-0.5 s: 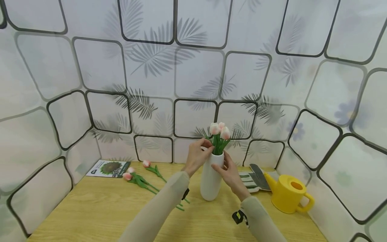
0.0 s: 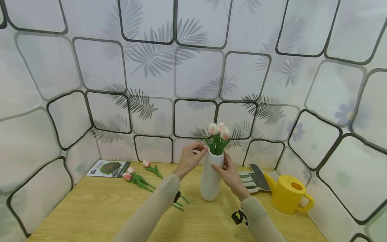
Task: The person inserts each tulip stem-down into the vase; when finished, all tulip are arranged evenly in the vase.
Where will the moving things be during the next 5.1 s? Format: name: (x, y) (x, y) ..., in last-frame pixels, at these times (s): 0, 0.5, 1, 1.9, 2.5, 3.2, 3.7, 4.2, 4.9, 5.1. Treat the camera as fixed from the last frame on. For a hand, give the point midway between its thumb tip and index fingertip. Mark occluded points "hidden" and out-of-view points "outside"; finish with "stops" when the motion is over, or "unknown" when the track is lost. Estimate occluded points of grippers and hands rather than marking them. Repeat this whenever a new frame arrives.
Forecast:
pink tulip with green stem: (148, 190) (148, 190) (148, 190) (149, 190) (148, 190) (145, 179) (146, 168) (148, 159) (155, 139) (158, 139)
left hand: (207, 149) (184, 158) (163, 167) (150, 184) (149, 186) (144, 173) (143, 162) (146, 153) (157, 136) (159, 134)

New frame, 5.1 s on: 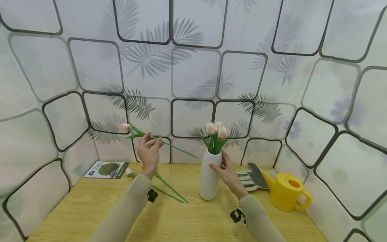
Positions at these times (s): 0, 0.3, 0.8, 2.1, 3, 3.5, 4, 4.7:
pink tulip with green stem: (154, 138) (154, 138) (156, 134) (179, 122) (203, 129) (214, 135) (222, 139) (224, 141)
left hand: (156, 135) (157, 135) (159, 130) (185, 122) (206, 136) (213, 145) (218, 151) (219, 151)

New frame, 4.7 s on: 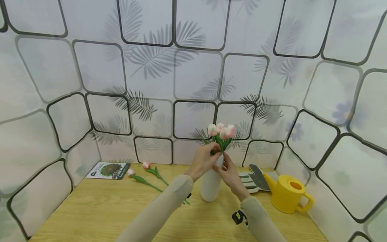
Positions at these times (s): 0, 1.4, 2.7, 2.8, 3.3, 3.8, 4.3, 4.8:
left hand: (221, 152) (216, 153) (176, 161) (173, 163) (157, 169) (151, 178) stops

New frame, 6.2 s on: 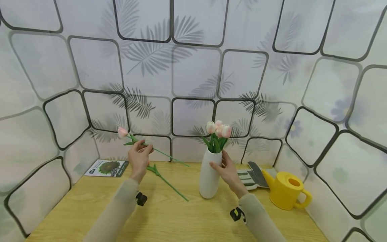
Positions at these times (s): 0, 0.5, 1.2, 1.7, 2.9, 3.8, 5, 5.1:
pink tulip with green stem: (151, 148) (154, 141) (165, 133) (170, 124) (196, 123) (209, 135) (213, 138) (213, 139)
left hand: (149, 141) (153, 135) (165, 127) (173, 120) (202, 126) (211, 141) (214, 143) (215, 143)

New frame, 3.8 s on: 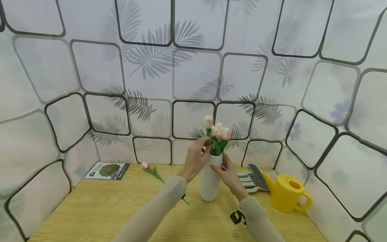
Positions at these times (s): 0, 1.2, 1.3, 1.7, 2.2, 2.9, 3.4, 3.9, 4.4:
pink tulip with green stem: (209, 137) (213, 141) (213, 141) (215, 141) (215, 143) stops
left hand: (211, 143) (215, 146) (215, 145) (215, 147) (214, 148) (203, 150) (188, 160) (170, 166) (161, 174)

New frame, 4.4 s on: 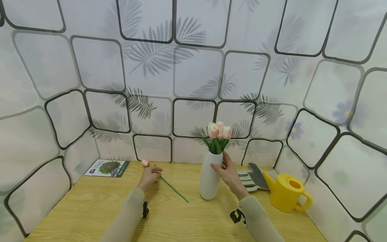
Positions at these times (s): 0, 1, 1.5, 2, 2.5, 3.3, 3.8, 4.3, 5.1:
pink tulip with green stem: (164, 179) (163, 180) (161, 184) (160, 185) (160, 184) (161, 172) (161, 154) (164, 141) (173, 127)
left hand: (161, 172) (158, 176) (159, 179) (160, 180) (160, 177) (158, 164) (159, 148) (162, 136) (172, 123)

